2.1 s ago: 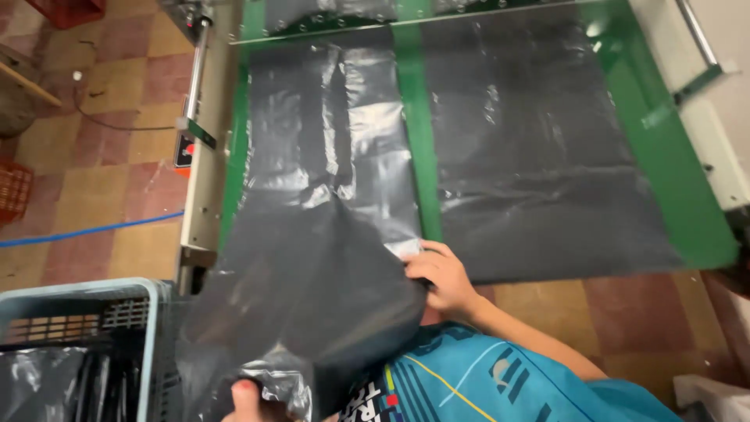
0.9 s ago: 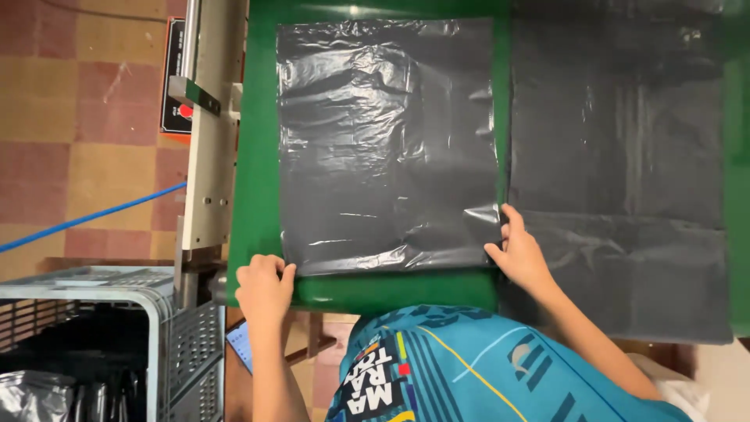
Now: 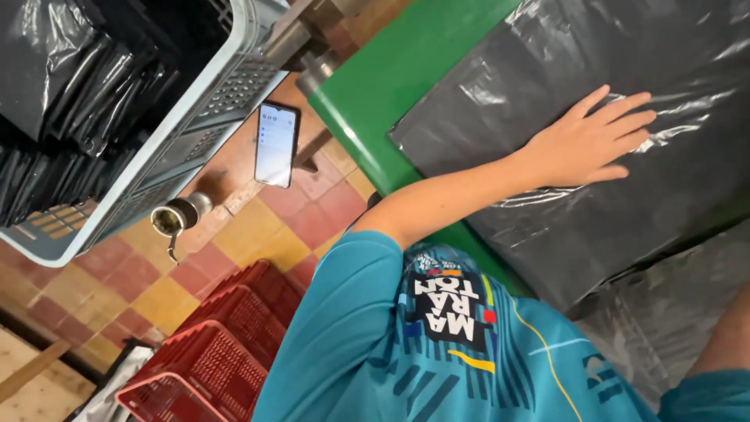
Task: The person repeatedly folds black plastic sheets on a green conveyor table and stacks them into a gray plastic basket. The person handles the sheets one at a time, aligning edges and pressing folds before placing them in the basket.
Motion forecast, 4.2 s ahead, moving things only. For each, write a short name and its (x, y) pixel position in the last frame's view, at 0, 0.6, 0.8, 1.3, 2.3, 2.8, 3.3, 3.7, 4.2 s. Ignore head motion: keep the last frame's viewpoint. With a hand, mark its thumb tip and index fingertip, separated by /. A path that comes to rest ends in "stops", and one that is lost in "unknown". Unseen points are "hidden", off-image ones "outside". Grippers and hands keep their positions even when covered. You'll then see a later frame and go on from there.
black plastic sheet: (574, 141) (554, 188) (535, 183) (524, 192) (529, 233) (526, 202) (511, 191) stops
black plastic sheet: (662, 311) (662, 311) (662, 311) (662, 311) (662, 311) (662, 311) (662, 311) (595, 320) (619, 337)

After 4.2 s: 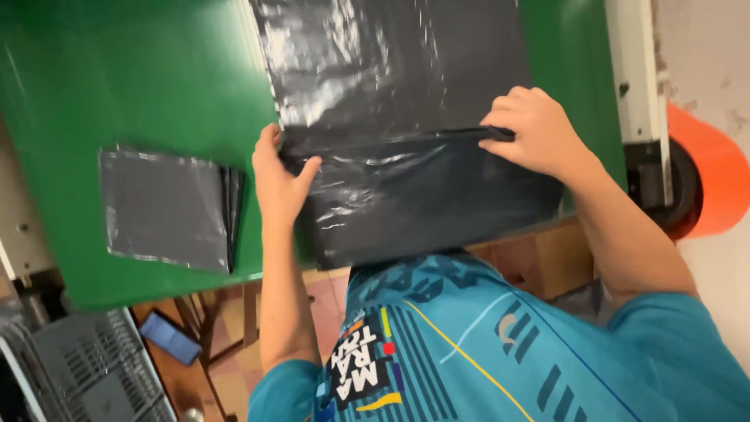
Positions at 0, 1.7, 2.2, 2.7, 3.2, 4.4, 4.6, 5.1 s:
black plastic sheet: (416, 135) (366, 11) (382, 95) (403, 90) (456, 107) (167, 190) (177, 192) (14, 353)
left hand: (314, 161)/(273, 127) (372, 31)/(367, 17) (230, 85)/(257, 78) (357, 199)/(349, 197) (376, 87)/(391, 119) (110, 181)/(90, 185) (124, 174)/(108, 171) outside

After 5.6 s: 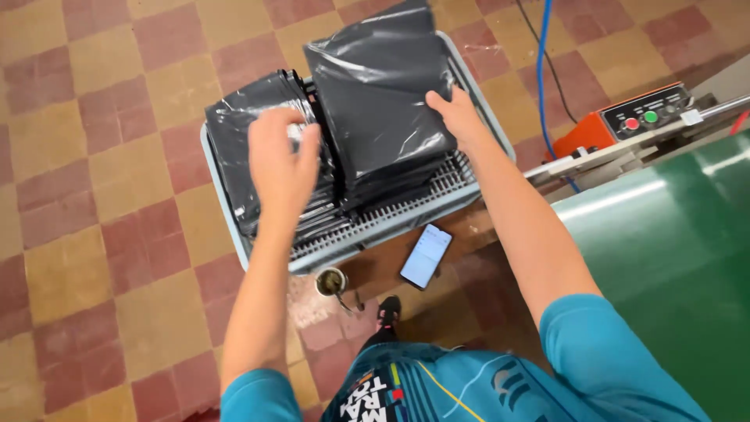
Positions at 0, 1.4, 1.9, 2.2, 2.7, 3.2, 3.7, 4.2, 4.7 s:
black plastic sheet: hidden (669, 301) (692, 343) (716, 379) outside (728, 282) (702, 285) (721, 282) (731, 285)
left hand: (317, 125)/(308, 118) (511, 326)/(510, 333) (521, 358)/(514, 356) (567, 370)/(560, 369) (728, 247)/(719, 218) (589, 243)/(577, 240) (679, 203)/(673, 181) (693, 196)/(695, 186) outside
right hand: (421, 97)/(421, 92) outside outside outside outside (733, 411)/(740, 413) outside outside unknown

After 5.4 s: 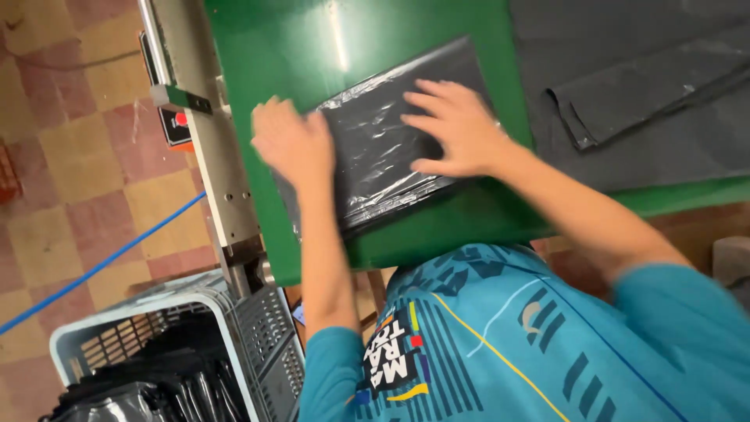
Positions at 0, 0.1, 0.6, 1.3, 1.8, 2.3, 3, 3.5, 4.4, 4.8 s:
black plastic sheet: (381, 141) (387, 147) (393, 144) (402, 169) (409, 170) stops
black plastic sheet: (639, 94) (639, 94) (639, 94) (639, 94) (664, 23) (688, 21) outside outside outside (635, 32)
left hand: (308, 121)/(282, 107) (360, 110)/(339, 86) (354, 242)/(344, 229) (362, 175)/(346, 182) (668, 143)/(653, 75) (628, 84)/(627, 78) (542, 9)/(507, 24) (547, 117)/(530, 126) outside outside
right hand: (416, 167)/(414, 126) (358, 153)/(356, 102) (386, 210)/(385, 148) (520, 201)/(511, 185) outside outside outside outside outside outside

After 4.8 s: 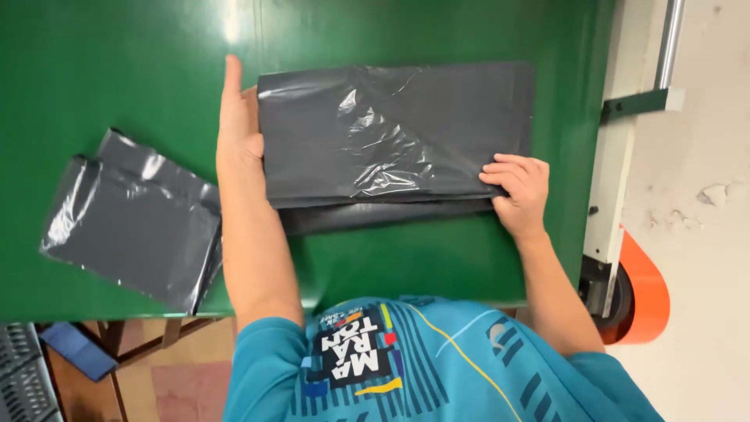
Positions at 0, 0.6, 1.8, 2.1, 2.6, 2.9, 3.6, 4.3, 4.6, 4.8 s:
black plastic sheet: (135, 225) (135, 225) (135, 225) (135, 225) (164, 219) (169, 261) hidden hidden hidden hidden
black plastic sheet: (393, 141) (400, 149) (499, 213) (451, 217) (360, 304) (194, 200) (157, 275) outside outside outside
left hand: (219, 61)/(269, 69) (342, 222)/(339, 224) (470, 194)/(462, 188) (312, 285)/(302, 249) (69, 204)/(56, 200) (74, 189)/(67, 183) (96, 255)/(69, 245) outside outside outside
right hand: (494, 177)/(482, 181) (475, 215)/(465, 190) (517, 228)/(527, 217) (493, 240)/(506, 222) (374, 322)/(392, 290) (252, 216)/(255, 230) (210, 254)/(213, 197) outside outside outside

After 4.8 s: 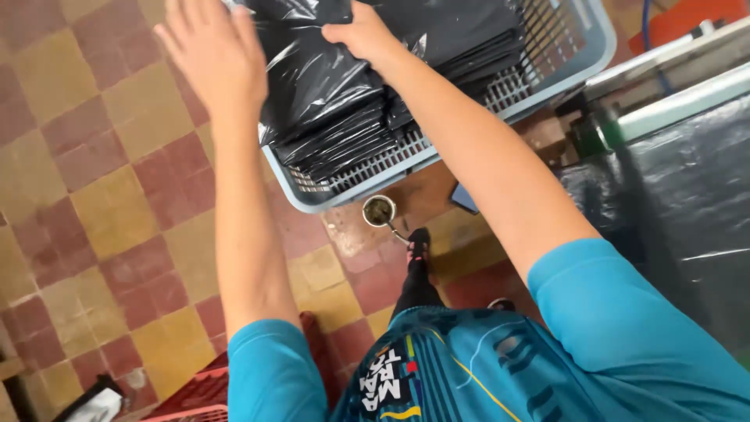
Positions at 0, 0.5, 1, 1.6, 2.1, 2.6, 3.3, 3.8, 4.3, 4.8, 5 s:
black plastic sheet: (316, 64) (285, 52) hidden hidden hidden hidden hidden hidden hidden hidden hidden
black plastic sheet: (680, 211) (680, 211) (734, 225) outside outside outside outside outside outside outside outside
left hand: (233, 14)/outside (290, 28)/(266, 41) (558, 184)/(561, 161) (596, 302)/(593, 306) outside outside outside (733, 80)/(733, 104) outside (650, 222)/(689, 207) (652, 224)/(659, 212)
right hand: (324, 34)/(324, 17) (490, 287)/(492, 291) (579, 313)/(576, 318) outside outside outside outside outside outside outside (657, 250)/(725, 230)

